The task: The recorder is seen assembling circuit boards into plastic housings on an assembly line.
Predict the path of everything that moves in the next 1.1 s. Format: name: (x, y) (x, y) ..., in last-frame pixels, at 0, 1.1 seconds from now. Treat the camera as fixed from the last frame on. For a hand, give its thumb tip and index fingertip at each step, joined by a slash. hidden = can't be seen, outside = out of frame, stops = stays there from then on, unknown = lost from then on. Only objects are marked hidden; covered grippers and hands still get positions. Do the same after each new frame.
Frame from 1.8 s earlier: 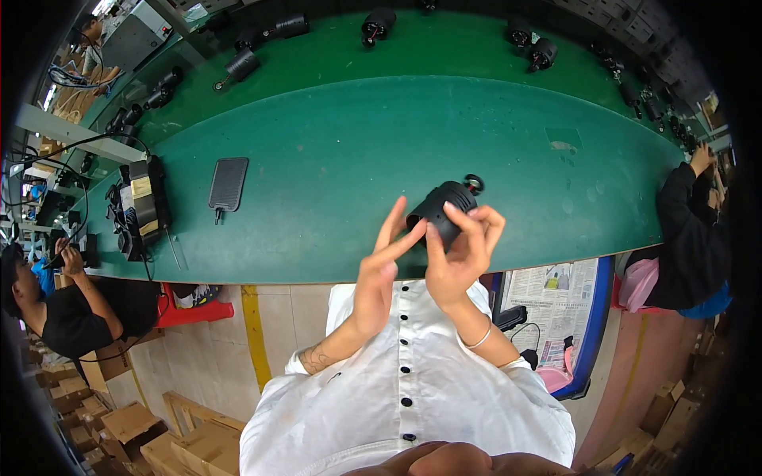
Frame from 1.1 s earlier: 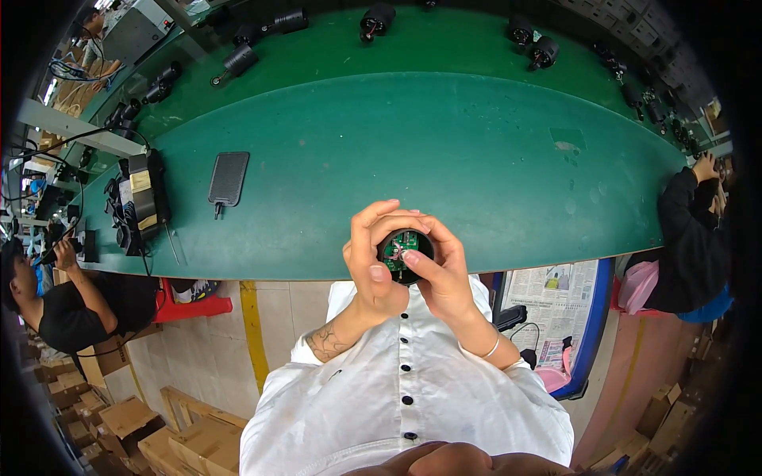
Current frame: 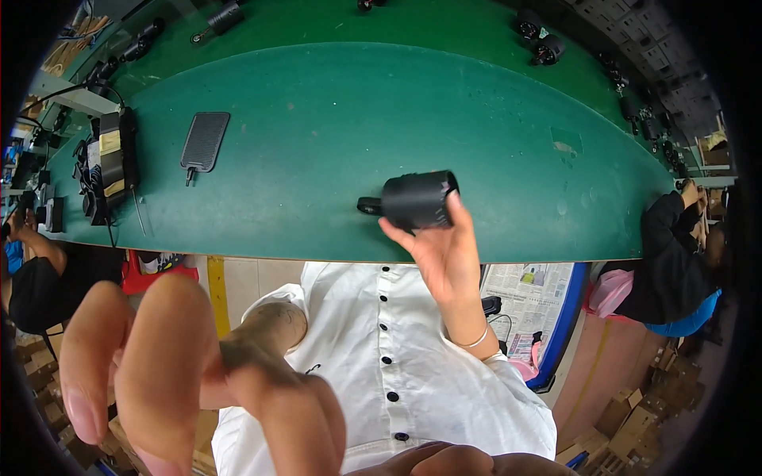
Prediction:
black cylindrical housing with circuit board: (417, 200) outside
left hand: (78, 392)/(96, 435) (364, 240)/(322, 186)
right hand: (454, 193)/(421, 180) (489, 169)/(461, 140)

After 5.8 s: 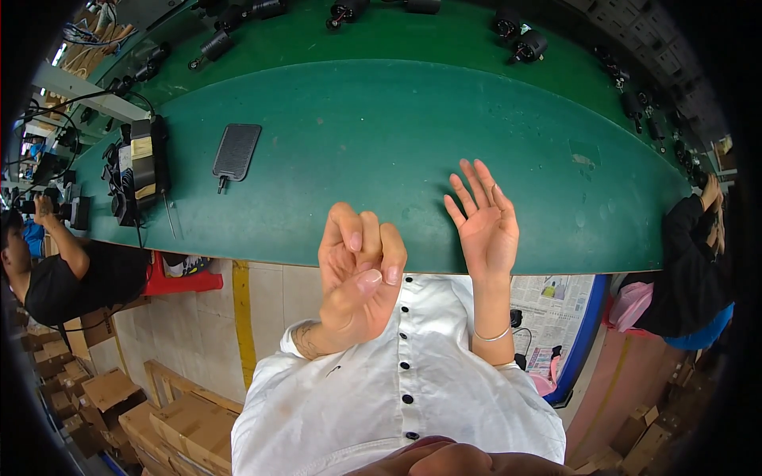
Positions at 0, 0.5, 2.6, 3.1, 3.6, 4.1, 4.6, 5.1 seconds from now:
black cylindrical housing with circuit board: (530, 46) (530, 46) (530, 46) (530, 46) (507, 34) (490, 149) (482, 168) (482, 168)
left hand: (382, 275)/(347, 241) (381, 280)/(350, 239) (386, 303)/(350, 253) (368, 288)/(334, 244) (340, 267)/(316, 247) (387, 259)/(360, 240) (439, 294)/(424, 261) (455, 304)/(442, 273)

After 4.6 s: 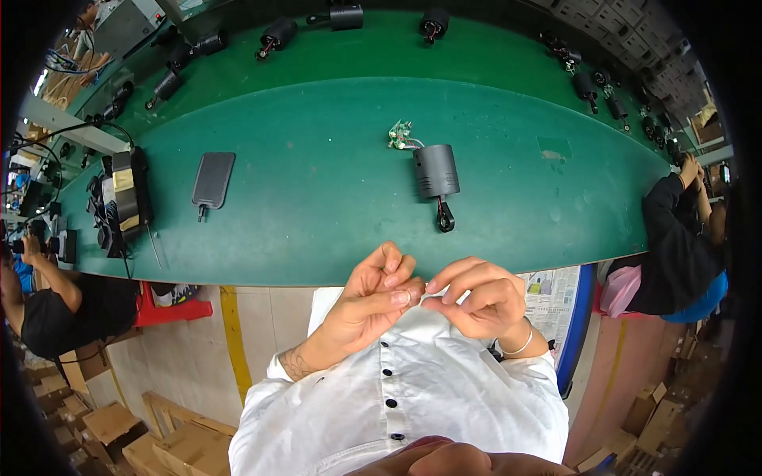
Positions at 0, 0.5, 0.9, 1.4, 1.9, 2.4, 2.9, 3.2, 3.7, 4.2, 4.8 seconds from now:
left hand: (404, 298)/(386, 269) (421, 307)/(406, 279) (427, 307)/(405, 284) (426, 307)/(402, 286) (423, 307)/(396, 289) (427, 310)/(398, 294) (421, 310)/(392, 291) stops
right hand: (425, 309)/(460, 306) (438, 308)/(474, 322) (443, 302)/(469, 316) (440, 303)/(469, 317) (435, 306)/(478, 309) (435, 305)/(470, 317) (434, 306)/(479, 318) (433, 304)/(475, 319) (432, 303)/(466, 322) (431, 310)/(473, 323) (426, 308)/(469, 326)

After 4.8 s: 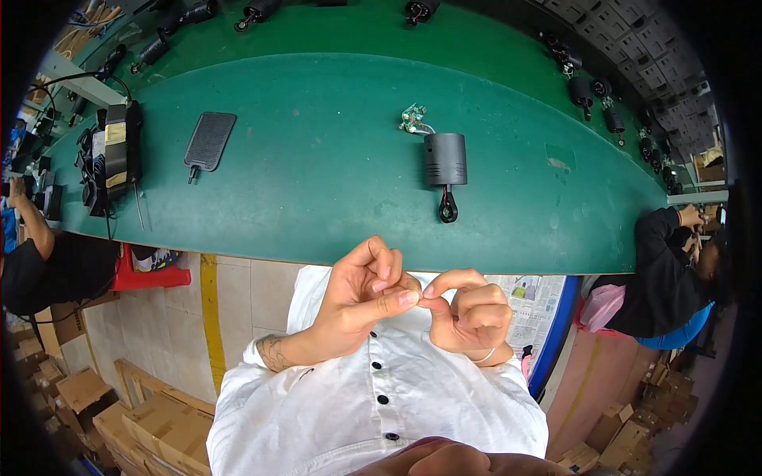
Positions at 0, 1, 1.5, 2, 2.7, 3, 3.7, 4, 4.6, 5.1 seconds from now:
right hand: (419, 295)/(464, 318) (412, 300)/(463, 318) (412, 295)/(456, 314) (409, 301)/(468, 317) (421, 291)/(472, 269) (417, 285)/(470, 274) (418, 282)/(475, 276) (428, 272)/(484, 271) (425, 276)/(479, 277) (419, 278)/(472, 283)

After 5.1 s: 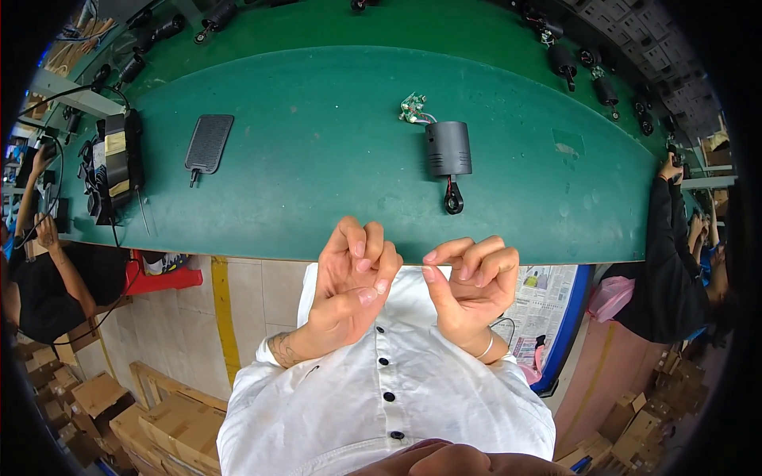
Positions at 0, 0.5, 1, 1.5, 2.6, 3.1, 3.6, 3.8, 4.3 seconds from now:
left hand: (376, 295)/(355, 251) (384, 299)/(358, 256) (389, 301)/(358, 261) (395, 302)/(354, 279) (399, 302)/(363, 288) (405, 301)/(357, 272) (406, 298)/(352, 284) (406, 296)/(357, 291) (409, 294)/(380, 316)
right hand: (422, 274)/(478, 278) (398, 306)/(458, 315) (405, 300)/(457, 309) (402, 301)/(443, 301) (402, 301)/(439, 309) (409, 295)/(454, 294) (411, 292)/(454, 290) (412, 292)/(455, 288) (413, 290)/(471, 283)

